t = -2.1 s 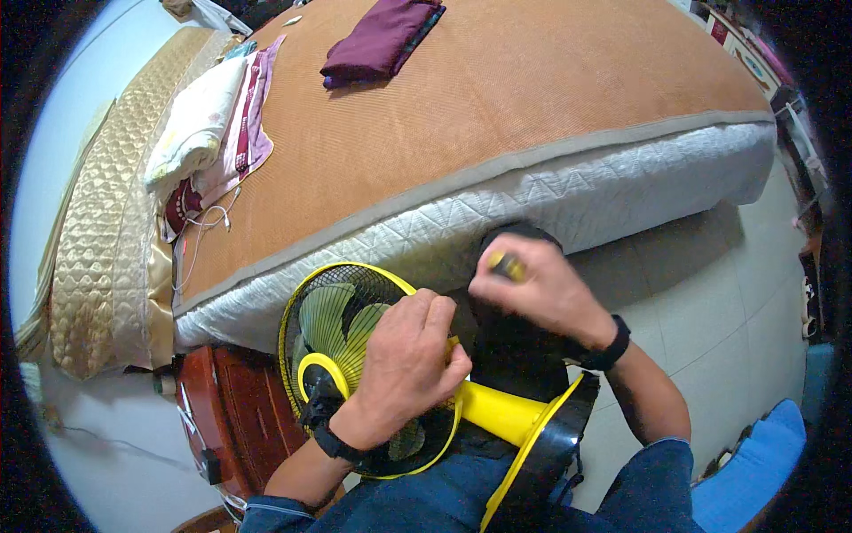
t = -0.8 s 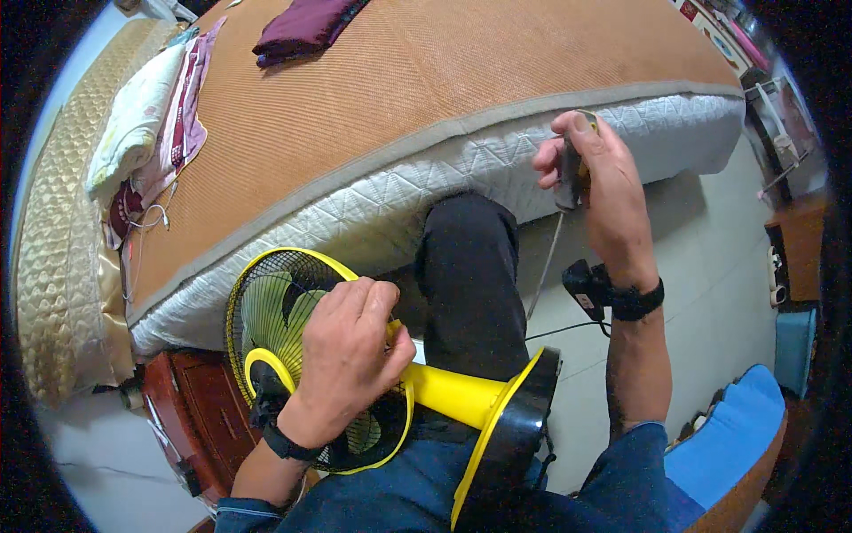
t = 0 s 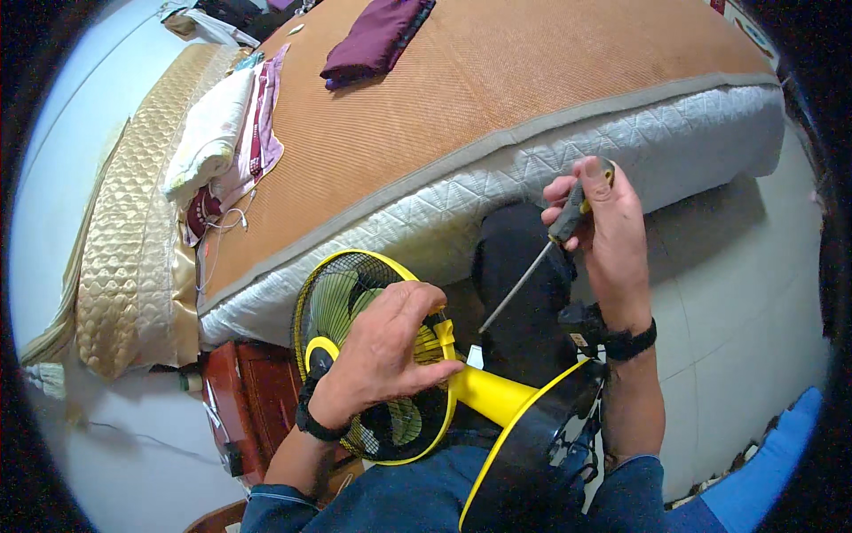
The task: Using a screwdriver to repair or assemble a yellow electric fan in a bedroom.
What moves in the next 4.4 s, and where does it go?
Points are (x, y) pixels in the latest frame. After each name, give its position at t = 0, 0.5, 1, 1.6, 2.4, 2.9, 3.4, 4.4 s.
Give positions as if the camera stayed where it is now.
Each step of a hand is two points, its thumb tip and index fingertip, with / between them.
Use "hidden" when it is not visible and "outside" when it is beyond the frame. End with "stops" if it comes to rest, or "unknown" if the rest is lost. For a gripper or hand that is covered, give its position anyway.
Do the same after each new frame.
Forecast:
yellow electric fan: (429, 376) (430, 383) (428, 377) (427, 374) (411, 379) (393, 383) (371, 360) (372, 357)
gray and yellow screwdriver: (552, 241) (547, 265) (545, 242) (464, 191) (541, 329) (567, 331) (526, 298) (522, 296)
left hand: (448, 354)/(442, 303) (436, 346)/(432, 302) (444, 341)/(436, 299) (453, 333)/(431, 284) (435, 351)/(430, 323) (401, 367)/(396, 341) (378, 359)/(370, 339) (382, 349)/(375, 330)
right hand: (595, 154)/(572, 173) (596, 197)/(583, 201) (594, 175)/(584, 177) (454, 111)/(462, 129) (518, 358)/(529, 332) (541, 350)/(552, 333) (505, 314)/(522, 300) (501, 313)/(518, 299)

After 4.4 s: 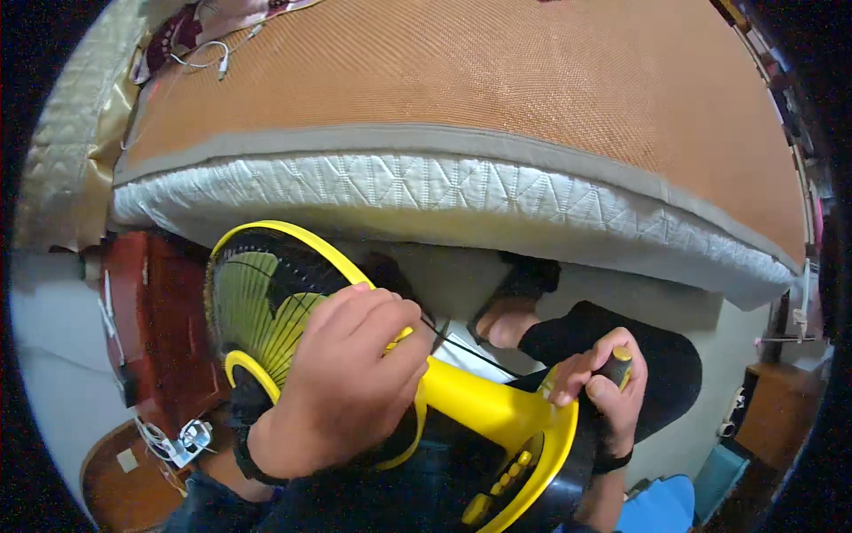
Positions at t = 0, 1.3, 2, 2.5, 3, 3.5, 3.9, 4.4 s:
yellow electric fan: (395, 370) (331, 404) (324, 399) (323, 400) (332, 402) (340, 406) stops
gray and yellow screwdriver: (614, 369) (408, 308) (366, 340) (380, 313) (398, 328) (426, 235) (348, 191) (324, 194)
left hand: (416, 365)/(419, 341) (314, 361)/(323, 337) (321, 348)/(327, 317) (331, 370)/(325, 320) (348, 382)/(321, 328) (353, 373)/(328, 328) (365, 378)/(334, 328) (373, 377)/(327, 321)
right hand: (590, 379)/(600, 363) (403, 334)/(398, 305) (363, 363)/(349, 343) (363, 337)/(357, 319) (383, 366)/(378, 339) (415, 104)/(395, 125) (317, 54)/(318, 93) (283, 74)/(296, 104)

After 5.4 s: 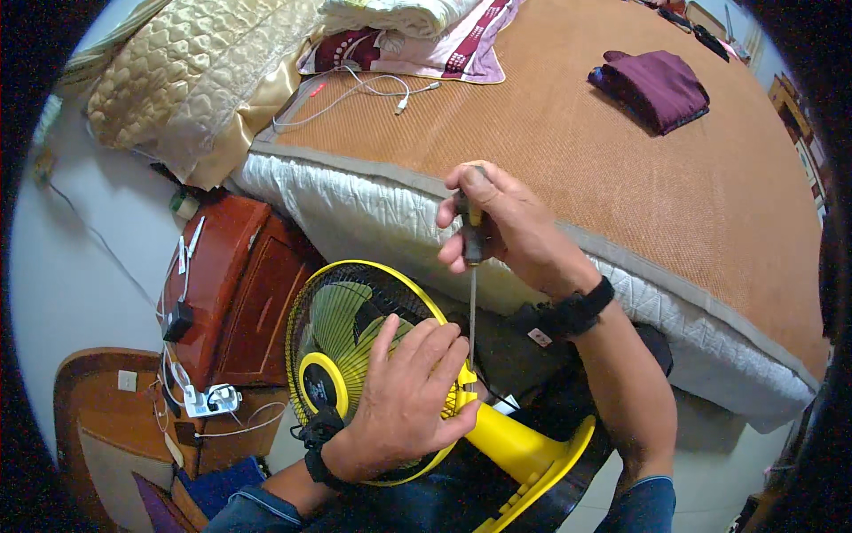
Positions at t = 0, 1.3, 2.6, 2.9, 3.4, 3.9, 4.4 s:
gray and yellow screwdriver: (474, 264) (491, 264) (489, 268) (492, 269) (490, 269) (497, 272) (496, 277)
left hand: (469, 405)/(464, 346) (469, 406)/(468, 359) stops
right hand: (469, 170)/(448, 191) (506, 187)/(490, 186) (498, 197)/(483, 185) (490, 199)/(486, 196) (496, 189)/(487, 194) (490, 201)/(493, 203) (504, 208)/(492, 204)

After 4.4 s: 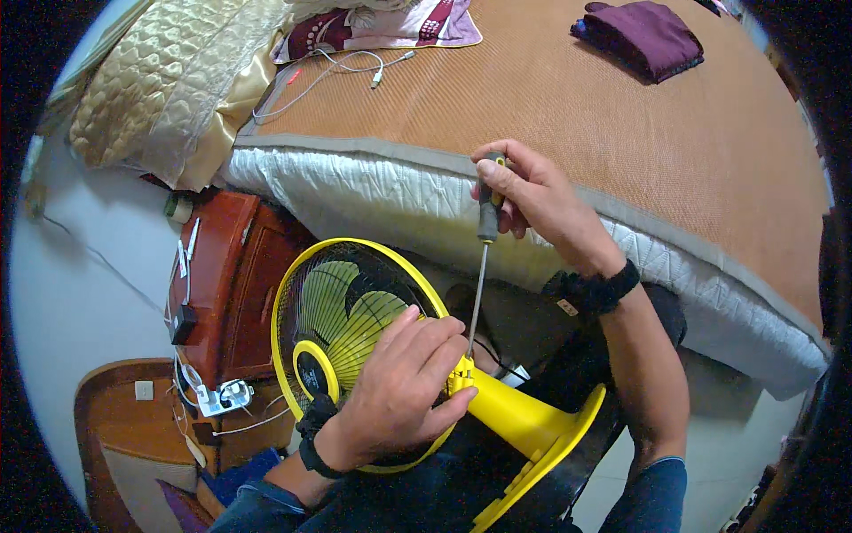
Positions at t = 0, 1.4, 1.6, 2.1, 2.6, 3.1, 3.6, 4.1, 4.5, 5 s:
gray and yellow screwdriver: (486, 243) (496, 257) (499, 256) (501, 258) (489, 257) (487, 257) (485, 256) (472, 254) (475, 254) (483, 256)
left hand: (466, 394)/(466, 346) (460, 408)/(472, 355) (463, 403)/(476, 357) (465, 402)/(471, 362) stops
right hand: (484, 167)/(474, 165) (506, 174)/(496, 184) (508, 175)/(495, 177) (502, 184)/(497, 172) (487, 178)/(476, 167) (489, 174)/(473, 162) (479, 171)/(470, 179) (472, 170)/(452, 168) (457, 179)/(467, 185) (474, 175)/(473, 176)

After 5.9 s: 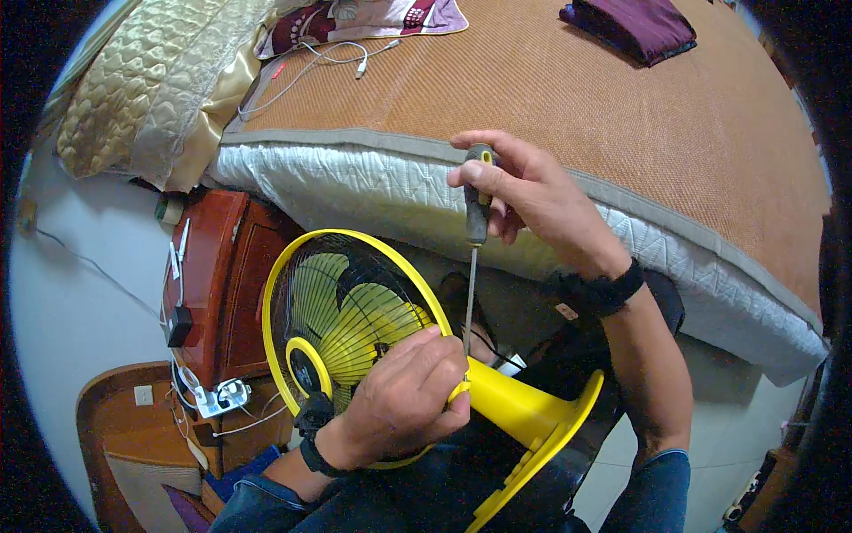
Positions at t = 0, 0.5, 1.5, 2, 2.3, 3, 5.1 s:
right hand: (468, 168)/(461, 156) (467, 169)/(467, 163) (469, 172)/(474, 166) (472, 173)/(467, 164) (477, 162)/(468, 162) (463, 177)/(466, 166) (462, 171)/(459, 176)

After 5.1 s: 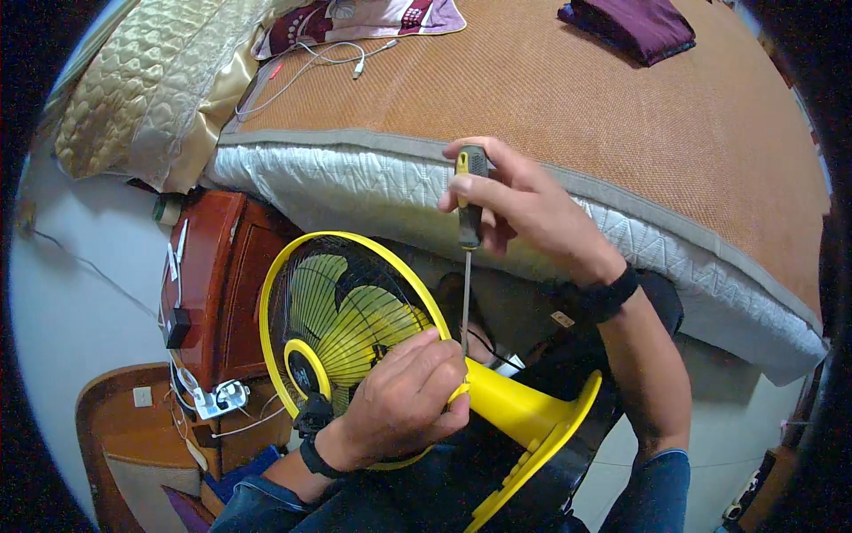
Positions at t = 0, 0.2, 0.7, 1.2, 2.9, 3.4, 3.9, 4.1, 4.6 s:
right hand: (459, 172)/(456, 177) (460, 168)/(452, 169) (439, 170)/(447, 169) (442, 178)/(454, 169) (439, 170)/(444, 174) (440, 173)/(444, 174) (447, 169)/(454, 170) (443, 177)/(441, 164) (442, 173)/(440, 168)

